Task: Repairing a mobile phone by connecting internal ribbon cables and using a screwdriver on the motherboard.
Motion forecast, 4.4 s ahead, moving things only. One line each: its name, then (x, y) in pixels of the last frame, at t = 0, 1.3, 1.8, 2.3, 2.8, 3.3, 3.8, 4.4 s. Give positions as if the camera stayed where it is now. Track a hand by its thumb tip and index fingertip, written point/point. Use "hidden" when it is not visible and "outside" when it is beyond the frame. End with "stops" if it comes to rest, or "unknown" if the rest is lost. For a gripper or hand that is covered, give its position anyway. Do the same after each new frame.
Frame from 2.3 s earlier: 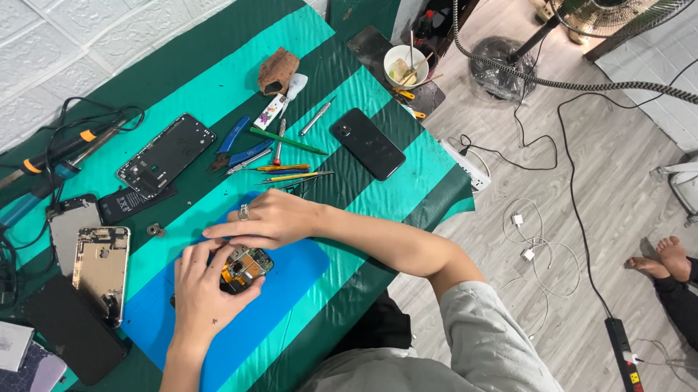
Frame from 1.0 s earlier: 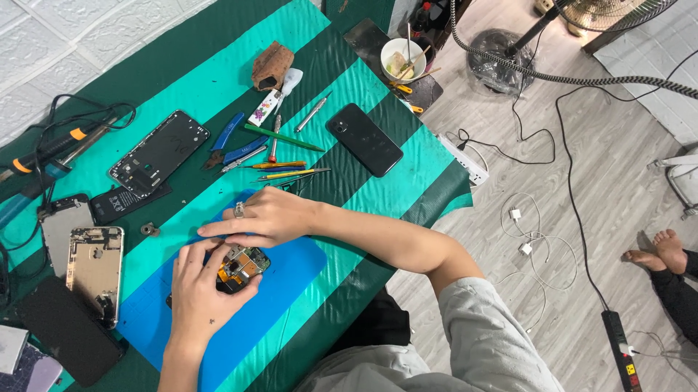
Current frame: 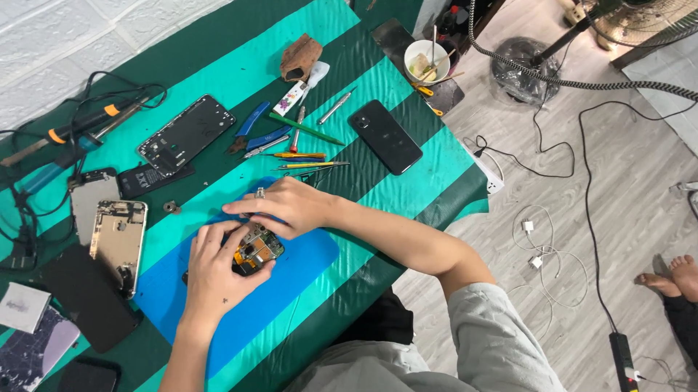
black precision screwdriver: hidden hidden (247, 209) (252, 197) (247, 199) (247, 201) (237, 217) (267, 148)
left hand: (275, 264)/(250, 232) (271, 262)/(246, 233) (259, 264)/(239, 232) (260, 264)/(242, 230) (259, 264)/(238, 230) (259, 265)/(231, 220) (260, 267)/(220, 213) (264, 265)/(213, 211)
right hand: (252, 219)/(223, 210) (235, 224)/(209, 215) (246, 214)/(230, 196) (248, 200)/(242, 173) (244, 203)/(238, 178) (244, 206)/(241, 177) (232, 224)/(225, 206) (263, 160)/(266, 130)

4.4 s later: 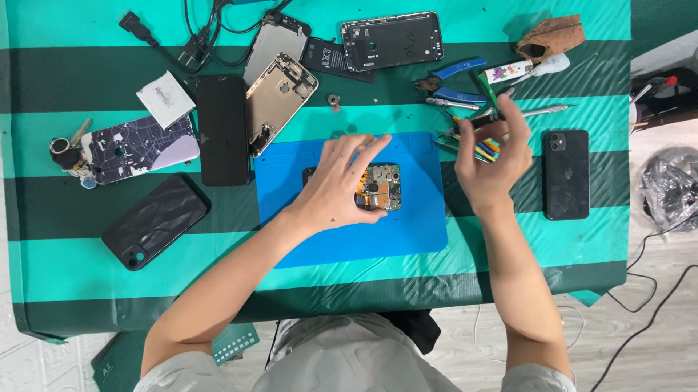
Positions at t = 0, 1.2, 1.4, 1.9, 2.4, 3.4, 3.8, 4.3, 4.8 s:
black precision screwdriver: (482, 114) (427, 141) (429, 141) (427, 145) (425, 145) (430, 135) (424, 138) (414, 149) (407, 154)
right hand: (463, 121)/(503, 98) (414, 146)/(439, 114) (418, 145)/(443, 114) (415, 148)/(441, 119) (412, 149)/(437, 120) (417, 138)/(449, 117) (409, 143)/(440, 124) (404, 157)/(429, 123) (396, 160)/(412, 137)

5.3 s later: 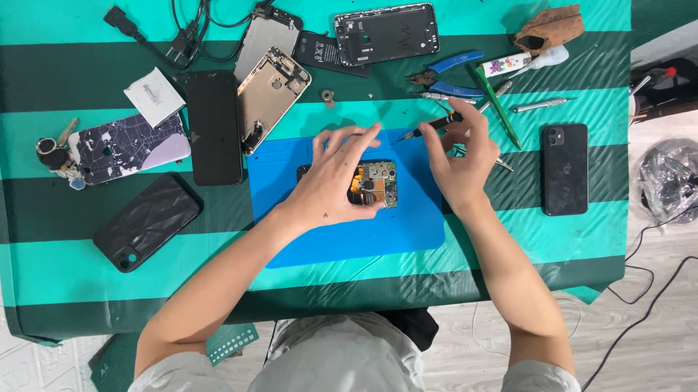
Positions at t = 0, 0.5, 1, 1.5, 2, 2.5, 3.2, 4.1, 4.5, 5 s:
black precision screwdriver: (433, 125) (434, 127) (417, 136) (441, 119) (444, 118) (457, 116) (421, 135) (421, 139) (395, 140) (394, 148)
black ribbon cable with orange ends: hidden hidden hidden hidden hidden hidden (341, 184) (341, 184) (340, 183) (325, 190)
left hand: (379, 206)/(380, 125) (382, 200)/(380, 127) (375, 174)/(375, 166) (372, 173)/(380, 153) (395, 194)/(409, 143) (402, 201)/(406, 129) (357, 205)/(347, 110) (336, 172)/(341, 148) (348, 185)/(338, 165) (342, 187)/(341, 174)
right hand: (424, 126)/(452, 103) (427, 127)/(456, 102) (412, 135)/(433, 105) (433, 120)/(460, 92) (436, 122)/(460, 94) (447, 117)/(476, 88) (411, 140)/(433, 117) (415, 142)/(440, 118) (400, 134)/(419, 109) (401, 142)/(412, 119)

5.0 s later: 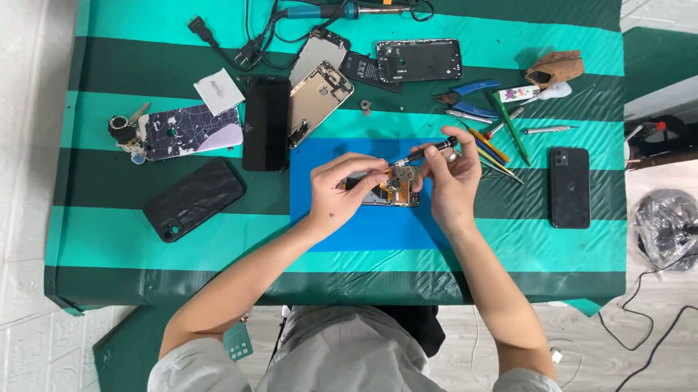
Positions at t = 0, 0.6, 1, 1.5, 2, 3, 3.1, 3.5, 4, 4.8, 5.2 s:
black precision screwdriver: (425, 152) (431, 154) (432, 159) (429, 158) (425, 165) (359, 172) (359, 174) (363, 175) (356, 174) (358, 168) (358, 167)
black ribbon cable with orange ends: (369, 179) (365, 180) (365, 181) hidden hidden (359, 185) (358, 186) (354, 184) (362, 186) stops
left hand: (386, 174)/(388, 161) (379, 170)/(386, 163) (380, 168)/(385, 164) (379, 169)/(388, 171) (377, 166)/(383, 165) (343, 188)/(353, 151) (340, 188)/(351, 153) (334, 183)/(343, 152) (327, 172)/(341, 147) (319, 175)/(339, 148) (333, 209)/(342, 155)
right hand: (432, 147)/(443, 129) (433, 152)/(452, 131) (429, 157)/(449, 137) (428, 154)/(447, 136) (415, 163)/(444, 143) (354, 182)/(368, 147) (352, 183)/(371, 148) (360, 185)/(383, 157) (351, 182)/(370, 153) (353, 176)/(372, 145) (353, 175)/(371, 144)

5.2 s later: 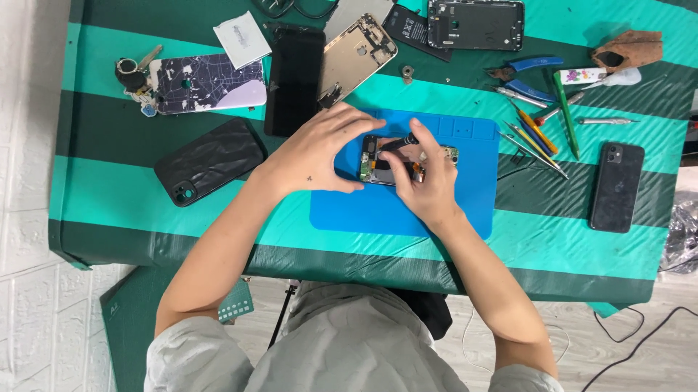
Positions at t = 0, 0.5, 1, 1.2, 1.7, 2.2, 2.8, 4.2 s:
black precision screwdriver: (396, 144) (409, 145) (419, 142) (420, 143) (419, 143) (417, 141) (430, 140) (387, 142)
left hand: (362, 187)/(380, 129) (374, 184)/(401, 120) (378, 188)/(405, 116) (378, 188)/(406, 119) (379, 187)/(406, 117) (377, 186)/(405, 121) (380, 183)/(407, 117) (371, 178)/(370, 148)
right hand: (388, 152)/(416, 119) (397, 151)/(423, 117) (402, 155)/(431, 122) (402, 155)/(431, 122) (401, 155)/(436, 123) (401, 155)/(430, 120) (409, 148)/(447, 106) (383, 152)/(392, 119)

